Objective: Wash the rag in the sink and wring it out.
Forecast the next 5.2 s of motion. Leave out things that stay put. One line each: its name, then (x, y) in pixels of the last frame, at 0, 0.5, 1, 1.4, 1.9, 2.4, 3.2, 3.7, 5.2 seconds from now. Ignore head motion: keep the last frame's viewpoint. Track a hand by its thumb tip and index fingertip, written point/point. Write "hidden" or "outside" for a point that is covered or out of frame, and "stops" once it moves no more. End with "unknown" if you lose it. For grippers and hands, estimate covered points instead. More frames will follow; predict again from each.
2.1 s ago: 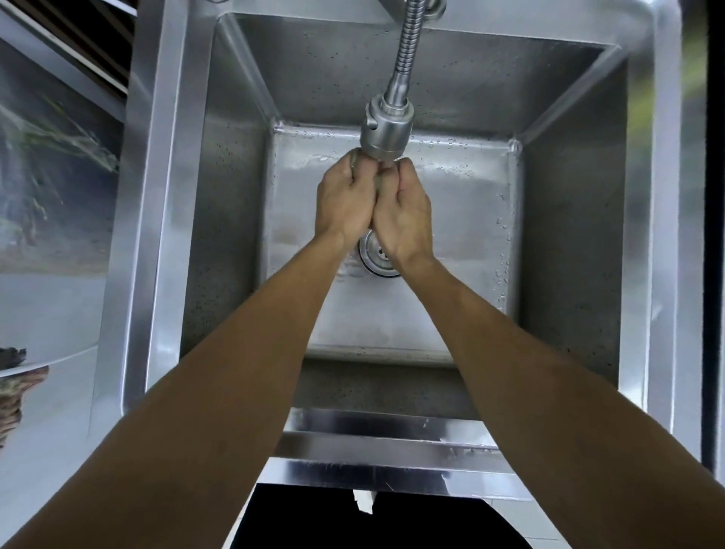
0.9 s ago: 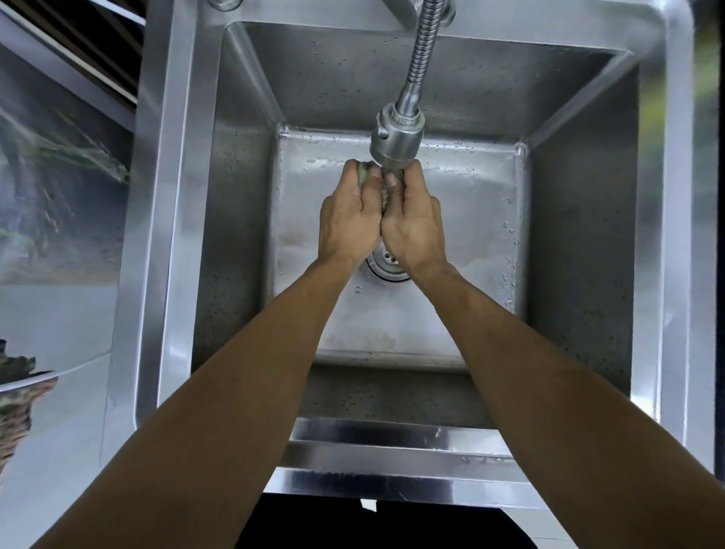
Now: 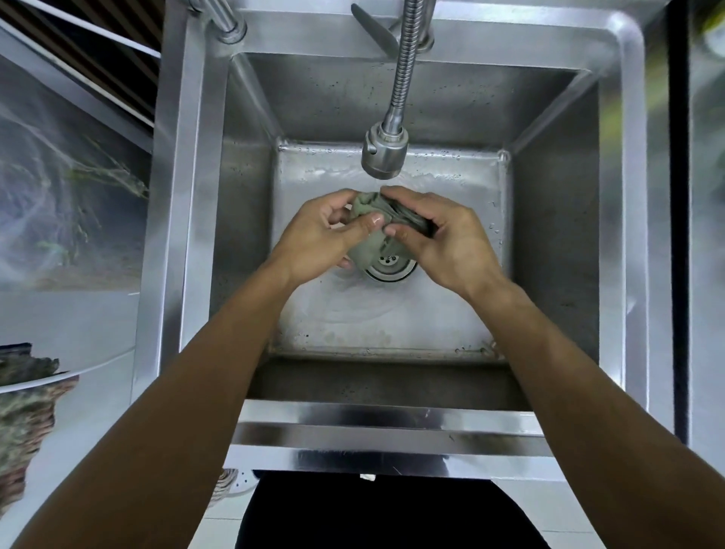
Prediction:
green rag: (383, 230) (382, 216) (386, 178) (384, 178) (385, 185) (390, 268) (387, 274) (389, 280) (383, 272)
steel faucet lever: (375, 31) (375, 31) (371, 25) (383, 17) (392, 27) (392, 27) hidden hidden hidden
left hand: (381, 212)/(381, 205) (333, 126)/(350, 136) (395, 30)/(394, 47) (405, 39)/(390, 27) (355, 89)/(364, 121) (383, 262)/(379, 248) (375, 280)/(372, 250) (353, 234)/(362, 258) (369, 274)/(368, 255)
right hand: (389, 230)/(383, 192) (400, 210)/(387, 184) (402, 174)/(388, 148) (399, 174)/(386, 147) (401, 178)/(391, 146) (405, 275)/(402, 237) (419, 266)/(409, 249) (421, 266)/(414, 252) (376, 298)/(388, 295)

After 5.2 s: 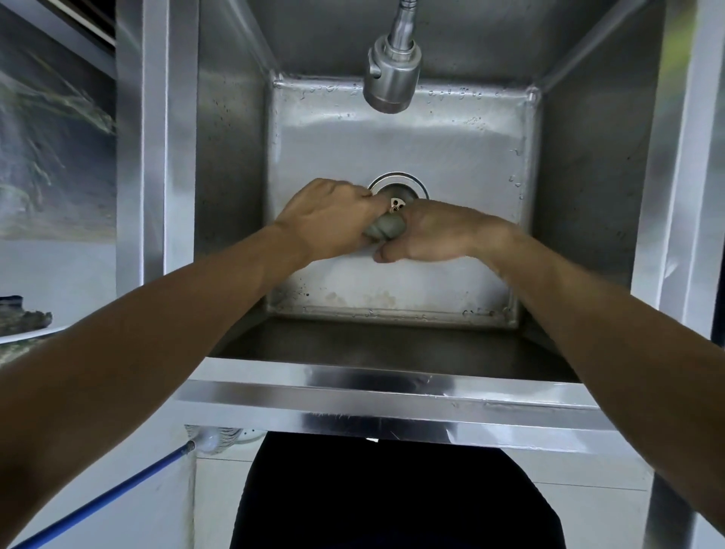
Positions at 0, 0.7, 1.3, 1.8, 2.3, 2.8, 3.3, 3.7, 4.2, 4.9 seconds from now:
green rag: (387, 226) (380, 231) (392, 227) (388, 233) (410, 223) (402, 211) (399, 216) (395, 218) (394, 220) (405, 206)
left hand: (372, 228)/(371, 207) (370, 252)/(364, 246) (375, 226)/(364, 223) (387, 265)/(369, 261) (382, 188)/(390, 189) (407, 252)/(381, 241) (415, 255)/(378, 247) (376, 230)/(383, 221) (379, 212)/(372, 197) (421, 242)/(387, 231)
right hand: (379, 255)/(392, 252) (379, 255)/(395, 234) (399, 248)/(413, 240) (395, 234)/(401, 227) (407, 253)/(423, 268) (396, 208)/(393, 205) (405, 216)/(404, 214) (399, 243)/(403, 233) (385, 255)/(407, 245) (400, 203)/(399, 197)

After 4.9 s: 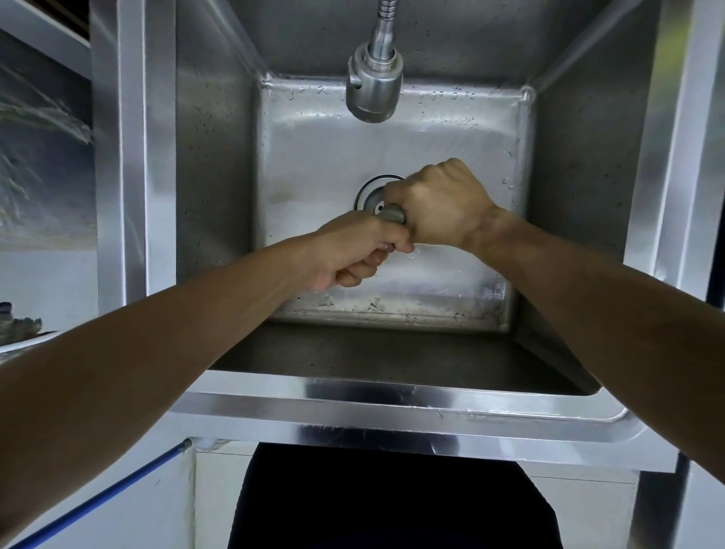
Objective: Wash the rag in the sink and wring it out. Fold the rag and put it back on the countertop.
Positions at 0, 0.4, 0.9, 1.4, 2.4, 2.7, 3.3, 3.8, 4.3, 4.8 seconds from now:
green rag: (392, 214) (393, 223) (397, 210) (397, 208) (396, 194) (411, 222) outside outside outside outside
left hand: (407, 252)/(372, 241) (392, 235)/(376, 247) (406, 249)/(371, 222) (388, 193)/(385, 209) (388, 167)/(381, 146) (379, 202)/(413, 201) outside outside outside outside
right hand: (388, 211)/(387, 203) (395, 238)/(398, 217) (404, 187)/(400, 198) (407, 191)/(410, 185) (429, 184)/(442, 149) (455, 194)/(450, 185) outside outside outside outside

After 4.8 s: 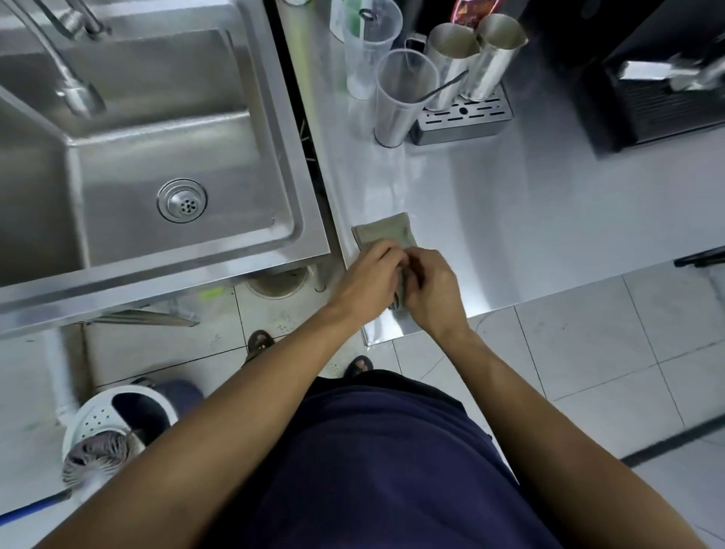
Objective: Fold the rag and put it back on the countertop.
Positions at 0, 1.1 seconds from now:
left hand: (391, 271)/(401, 265) (383, 291)/(390, 263)
right hand: (414, 275)/(401, 260) (401, 308)/(405, 276)

